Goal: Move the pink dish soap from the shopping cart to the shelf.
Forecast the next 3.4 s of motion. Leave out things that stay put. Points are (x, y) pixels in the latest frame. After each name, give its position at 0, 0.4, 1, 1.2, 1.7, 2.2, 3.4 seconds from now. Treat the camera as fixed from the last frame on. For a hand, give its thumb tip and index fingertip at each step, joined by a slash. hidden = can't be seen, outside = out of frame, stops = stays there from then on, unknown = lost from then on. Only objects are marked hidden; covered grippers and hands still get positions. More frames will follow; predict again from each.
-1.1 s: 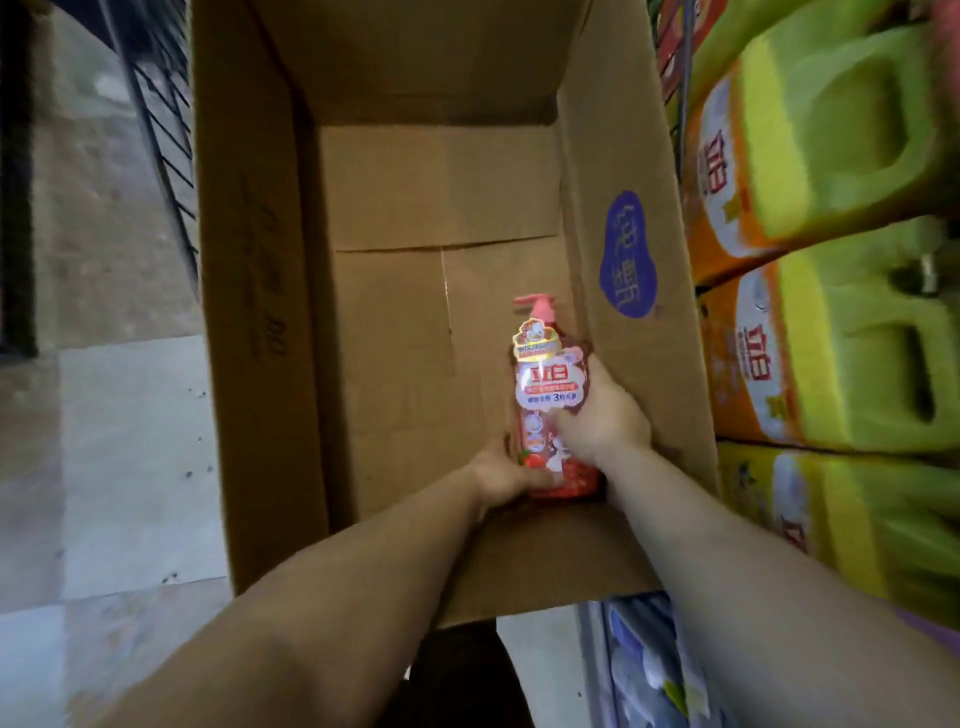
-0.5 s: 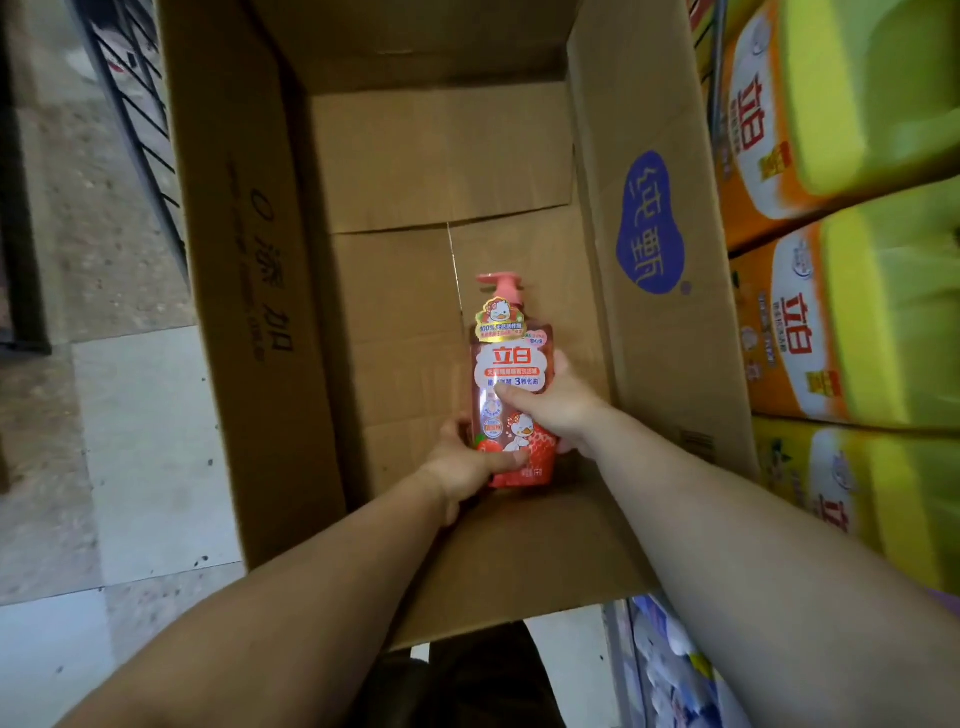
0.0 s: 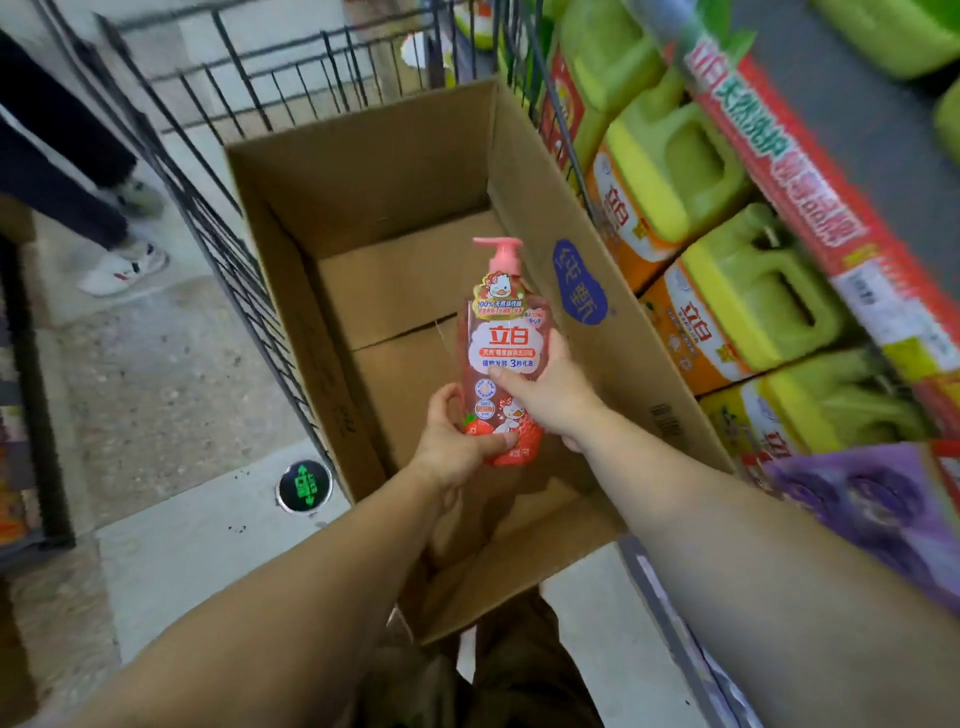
pink dish soap pump bottle: (506, 360) (625, 347) hidden hidden hidden hidden hidden
left hand: (515, 440)/(460, 384) (581, 471)/(548, 362) unknown
right hand: (488, 369)/(526, 332) (618, 346)/(694, 309) unknown

